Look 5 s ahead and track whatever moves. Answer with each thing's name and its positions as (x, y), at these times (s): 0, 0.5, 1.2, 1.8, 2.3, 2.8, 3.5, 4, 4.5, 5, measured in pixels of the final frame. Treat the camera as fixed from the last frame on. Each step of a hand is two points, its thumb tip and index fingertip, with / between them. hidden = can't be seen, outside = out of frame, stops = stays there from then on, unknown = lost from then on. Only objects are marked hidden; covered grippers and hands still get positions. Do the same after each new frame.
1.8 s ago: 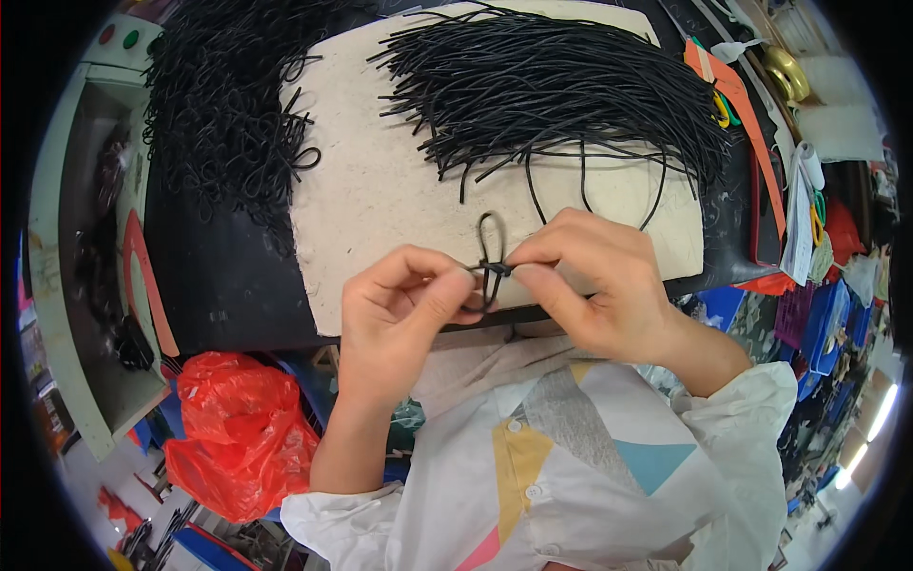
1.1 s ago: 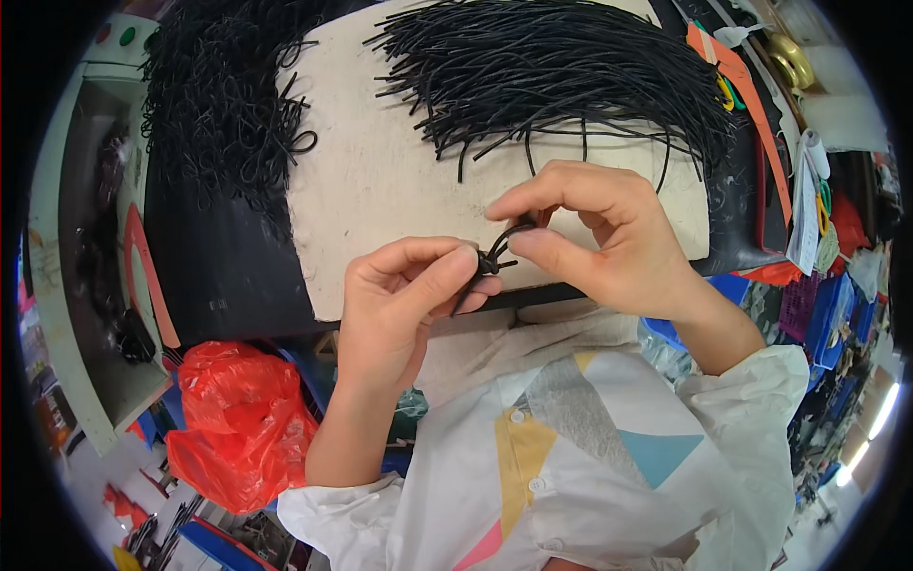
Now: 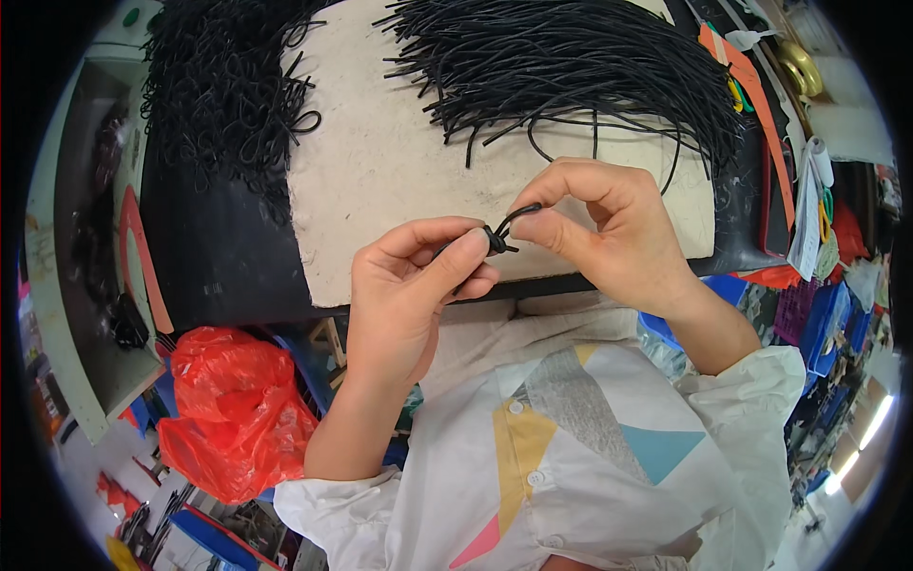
black cord: (495, 240) (492, 244) (487, 243) (490, 239) (486, 238) (470, 240) (492, 245) (500, 246) (511, 270) hidden
left hand: (469, 237)/(475, 224) (473, 247)/(475, 226) (463, 243)/(473, 224) (470, 245)/(469, 224) (456, 242)/(468, 223) (430, 232)/(442, 236) (465, 259)/(459, 212) (470, 260)/(465, 225) (492, 274)/(498, 265) (272, 156)/(265, 134)
right hand: (526, 226)/(523, 216) (521, 233)/(514, 213) (511, 250)/(512, 227) (507, 251)/(510, 226) (510, 244)/(505, 225) (521, 252)/(524, 236) (509, 261)/(496, 234) (525, 222)/(507, 219) (519, 246)/(517, 256) (610, 114)/(597, 96)

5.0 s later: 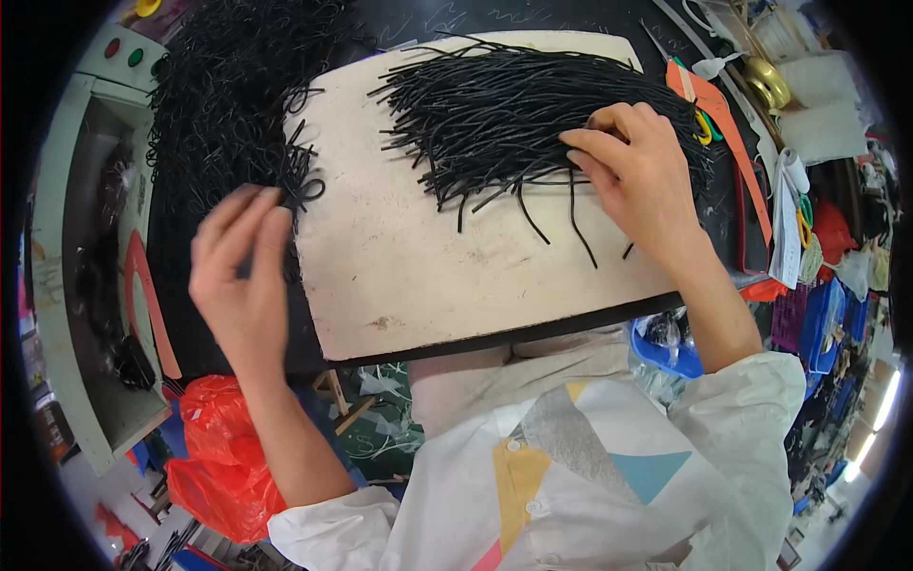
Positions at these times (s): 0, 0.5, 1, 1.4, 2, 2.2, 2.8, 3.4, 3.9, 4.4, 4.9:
black cord: hidden (498, 226) (498, 272) (501, 287) (522, 213) (505, 235) (537, 373) (450, 278) (502, 325) (496, 333) (493, 330)
left hand: (288, 223)/(280, 202) (458, 249)/(459, 225) (465, 279)/(454, 254) (482, 301)/(480, 272) (472, 269)/(465, 238) (479, 285)/(472, 254) (531, 380)/(536, 359) (429, 288)/(433, 268) (500, 346)/(503, 332) (491, 344)/(494, 333) (484, 339)/(479, 320)
right hand: (584, 170)/(572, 156) (550, 224)/(539, 214) (507, 287)/(500, 261) (523, 297)/(515, 277) (536, 253)/(542, 239) (517, 250)/(526, 233) (515, 306)/(478, 316) (505, 320)/(499, 303) (514, 325)/(498, 301) (506, 333)/(492, 296) (506, 321)/(495, 316)

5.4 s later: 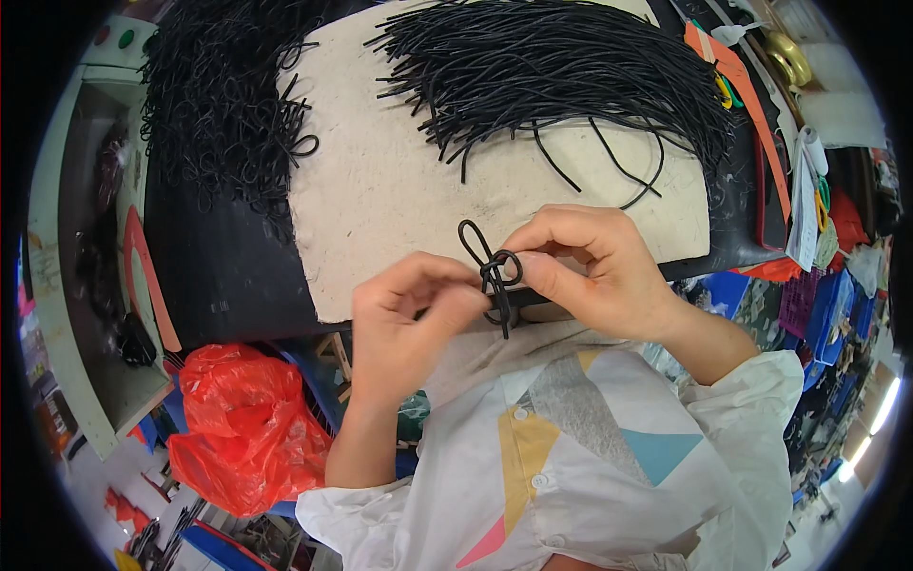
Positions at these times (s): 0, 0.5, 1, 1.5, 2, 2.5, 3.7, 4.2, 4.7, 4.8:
black cord: (494, 273) (484, 256) (498, 278) (480, 257) (482, 261) (492, 264) (509, 264) (498, 262) stops
left hand: (469, 284)/(466, 275) (460, 280)/(453, 261) (461, 268)/(476, 253) (451, 254)/(454, 237) (460, 257)/(463, 246) (471, 265)/(475, 252) (492, 268)/(494, 254) (477, 262)/(478, 247) (462, 243)/(465, 247) (459, 238)/(465, 236)
right hand: (524, 271)/(510, 262) (532, 243)/(521, 221) (526, 255)/(507, 218) (508, 271)/(508, 265) (520, 282)/(525, 275) (523, 237)/(513, 227) (524, 255)/(520, 246) (528, 269)/(532, 264) (534, 277)/(535, 261) (538, 270)/(536, 251)

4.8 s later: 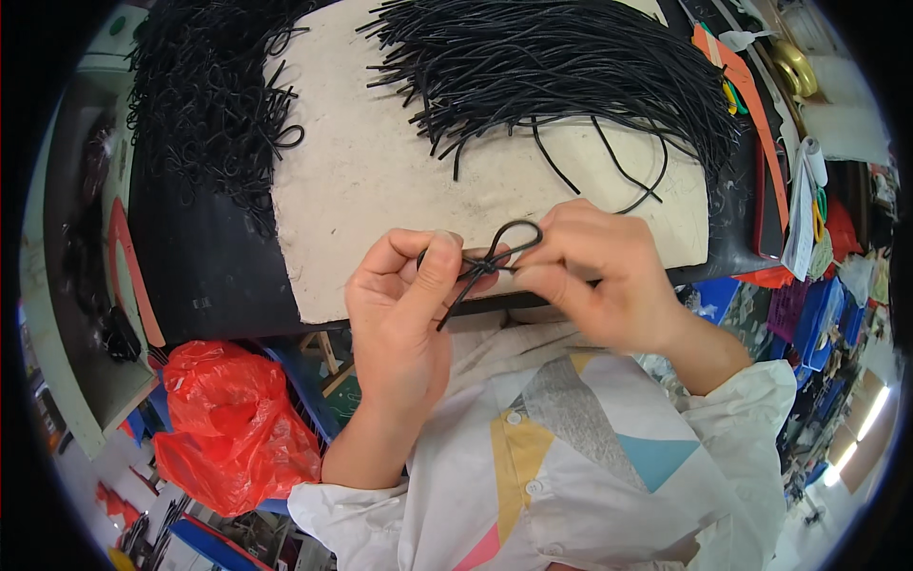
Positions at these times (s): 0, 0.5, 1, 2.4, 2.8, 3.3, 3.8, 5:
black cord: (485, 264) (518, 268) (507, 288) hidden hidden hidden hidden hidden
black cord: (665, 148) (665, 148) (665, 148) (640, 134) (521, 165) (510, 227) (482, 215) (476, 235)
left hand: (447, 243)/(454, 240) (487, 290)/(480, 241) (481, 283)/(493, 279) (306, 123)/(293, 81) (452, 188)/(448, 165) (479, 244)/(482, 209) (428, 238)/(421, 211) (449, 247)/(448, 230)
right hand: (531, 278)/(529, 257) (531, 252)/(524, 261) (525, 277)/(520, 276) (576, 73)/(576, 65) (551, 184)/(538, 157) (542, 223)/(519, 210) (543, 271)/(546, 258) (522, 288)/(511, 271)

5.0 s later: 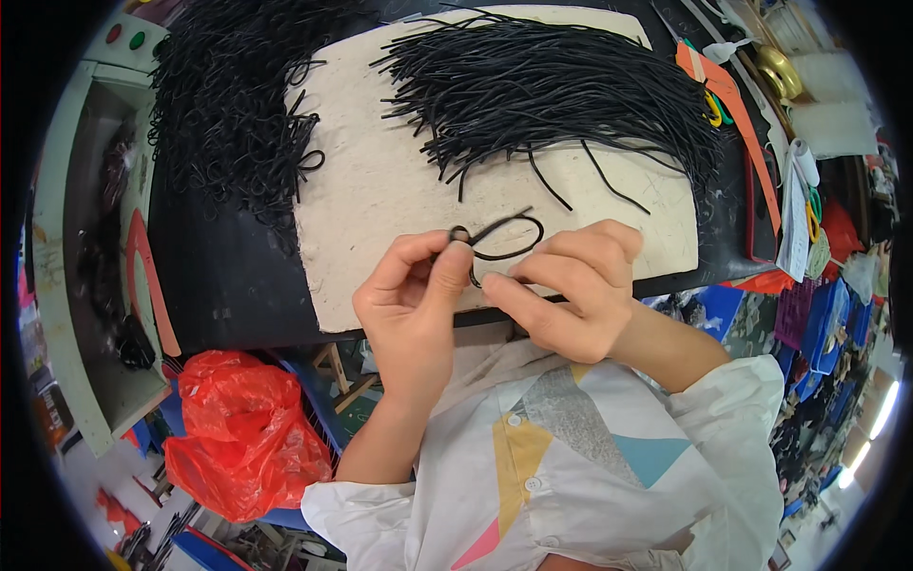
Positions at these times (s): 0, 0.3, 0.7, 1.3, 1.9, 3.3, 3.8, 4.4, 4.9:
black cord: (481, 248) (501, 288) (498, 285) (499, 279) (509, 276) (482, 275) (472, 276) (463, 277) (485, 276)
left hand: (457, 258)/(456, 243) (490, 294)/(494, 278) (481, 292)/(478, 269) (484, 296)/(478, 283) (481, 296)/(487, 274) (464, 273)/(465, 257) (450, 278)/(460, 259) (428, 266)/(439, 266) (450, 262)/(464, 257)
right hand: (521, 293)/(511, 276) (514, 294)/(510, 272) (511, 273)/(499, 258) (531, 272)/(521, 261) (526, 254)/(514, 232) (510, 269)/(505, 251) (504, 289)/(502, 273) (505, 287)/(509, 278) (508, 274)/(498, 257)

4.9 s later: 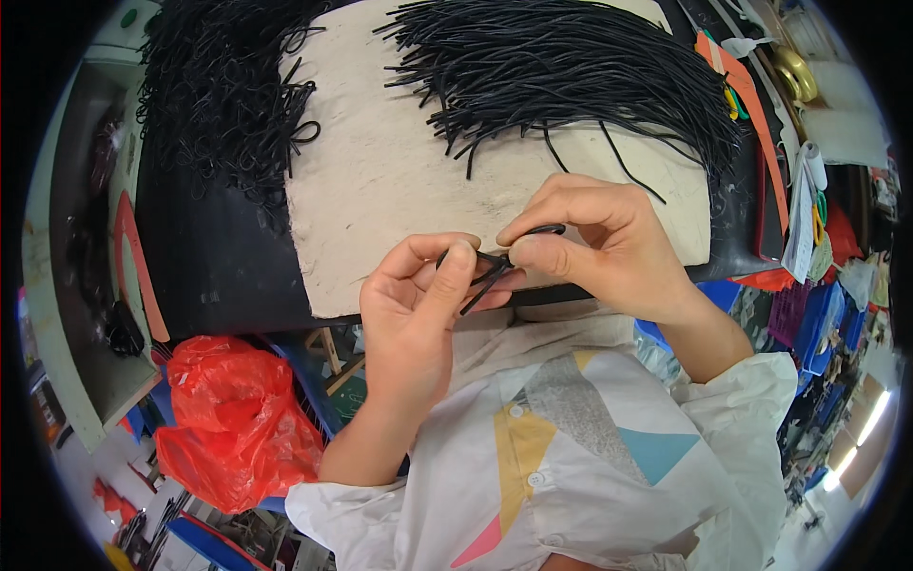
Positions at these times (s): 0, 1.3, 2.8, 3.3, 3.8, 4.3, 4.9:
black cord: (499, 263) (519, 263) (497, 266) (489, 241) (318, 138) stops
black cord: hidden hidden hidden hidden (585, 112) (514, 192) (523, 241)
left hand: (459, 245)/(474, 240) (499, 290)/(505, 260) (472, 259)/(479, 246) (447, 249)/(449, 251) (425, 149)/(426, 103) (486, 200)/(480, 180) (502, 260)/(500, 233)
right hand: (524, 261)/(513, 242) (524, 277)/(519, 254) (533, 270)/(527, 268) (562, 230)/(561, 217) (610, 124)/(608, 109) (546, 212)/(540, 185) (552, 254)/(541, 238)

